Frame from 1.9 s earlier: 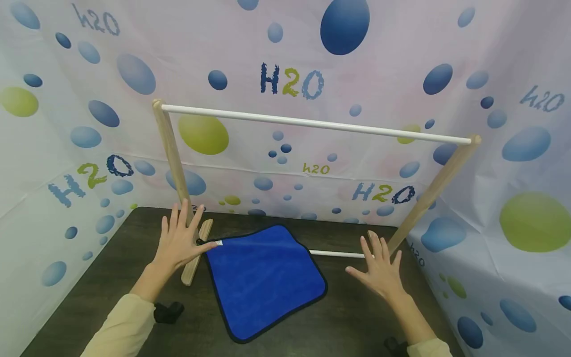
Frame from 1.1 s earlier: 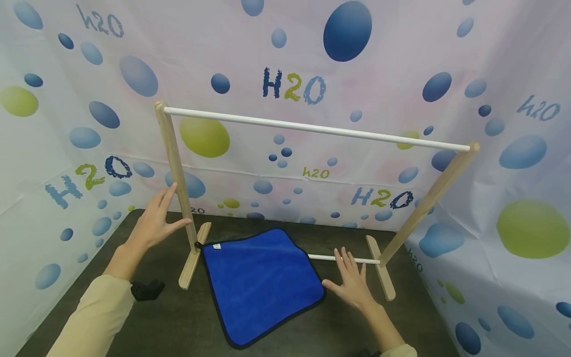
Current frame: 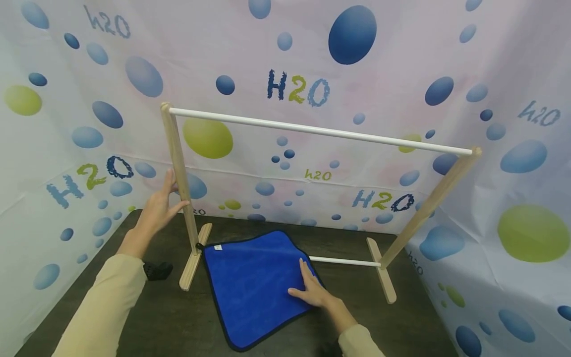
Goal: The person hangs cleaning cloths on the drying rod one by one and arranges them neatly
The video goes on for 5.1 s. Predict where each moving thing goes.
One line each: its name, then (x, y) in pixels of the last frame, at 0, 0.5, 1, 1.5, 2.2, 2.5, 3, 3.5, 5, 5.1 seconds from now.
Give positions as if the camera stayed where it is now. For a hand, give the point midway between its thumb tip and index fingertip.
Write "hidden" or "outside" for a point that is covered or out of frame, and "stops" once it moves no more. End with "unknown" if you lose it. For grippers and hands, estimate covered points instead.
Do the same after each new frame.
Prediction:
blue cleaning cloth with black trim: (262, 286) (262, 286) (262, 286) (258, 287) (256, 282) (273, 276) (290, 258) (311, 239) (332, 177) (332, 172)
right hand: (294, 276) (293, 273) (293, 271) (286, 275) (281, 258) (286, 245) (305, 224) (330, 203) (359, 120) (360, 113)

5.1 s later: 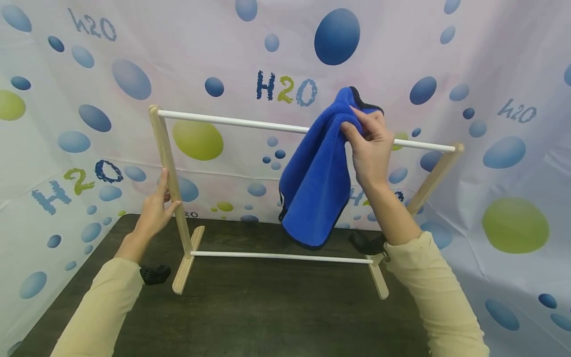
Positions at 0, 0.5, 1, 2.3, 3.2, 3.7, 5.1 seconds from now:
blue cleaning cloth with black trim: (320, 171) (333, 147) (341, 144) (343, 150) stops
left hand: (170, 186) (169, 186) (170, 186) (170, 188) (203, 199) (271, 198) (305, 160)
right hand: (346, 113) (359, 85) (368, 86) (371, 99) (370, 102) (371, 103) (381, 104)

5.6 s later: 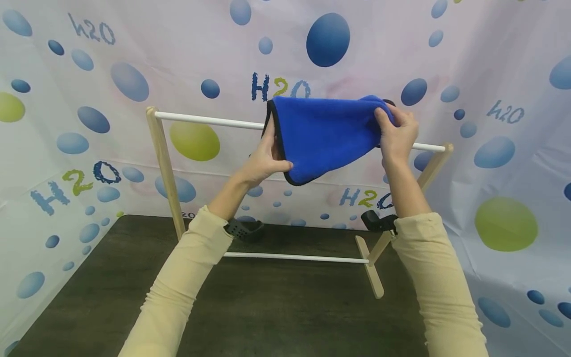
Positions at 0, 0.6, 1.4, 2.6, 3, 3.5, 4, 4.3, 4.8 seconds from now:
blue cleaning cloth with black trim: (326, 133) (316, 115) (312, 140) (310, 151) (306, 148) (308, 126) (304, 146) (306, 148) (310, 138)
left hand: (285, 133) (271, 89) (257, 134) (267, 130) (267, 116) (261, 90) (250, 110) (252, 112) (248, 94)
right hand: (380, 104) (372, 110) (374, 134) (370, 151) (363, 148) (374, 128) (372, 144) (369, 136) (372, 117)

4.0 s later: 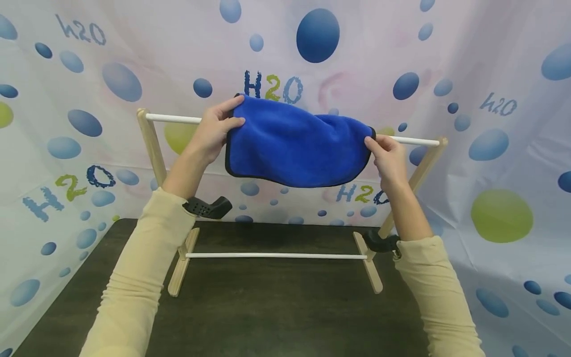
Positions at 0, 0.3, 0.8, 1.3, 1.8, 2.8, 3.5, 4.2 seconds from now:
blue cleaning cloth with black trim: (298, 141) (300, 144) (304, 134) (297, 145) (295, 155) (292, 152) stops
left hand: (244, 106) (246, 109) (241, 91) (232, 107) (225, 121) (223, 125) (231, 150) (233, 145)
right hand: (366, 137) (363, 130) (364, 111) (366, 127) (364, 143) (360, 143) (350, 159) (357, 154)

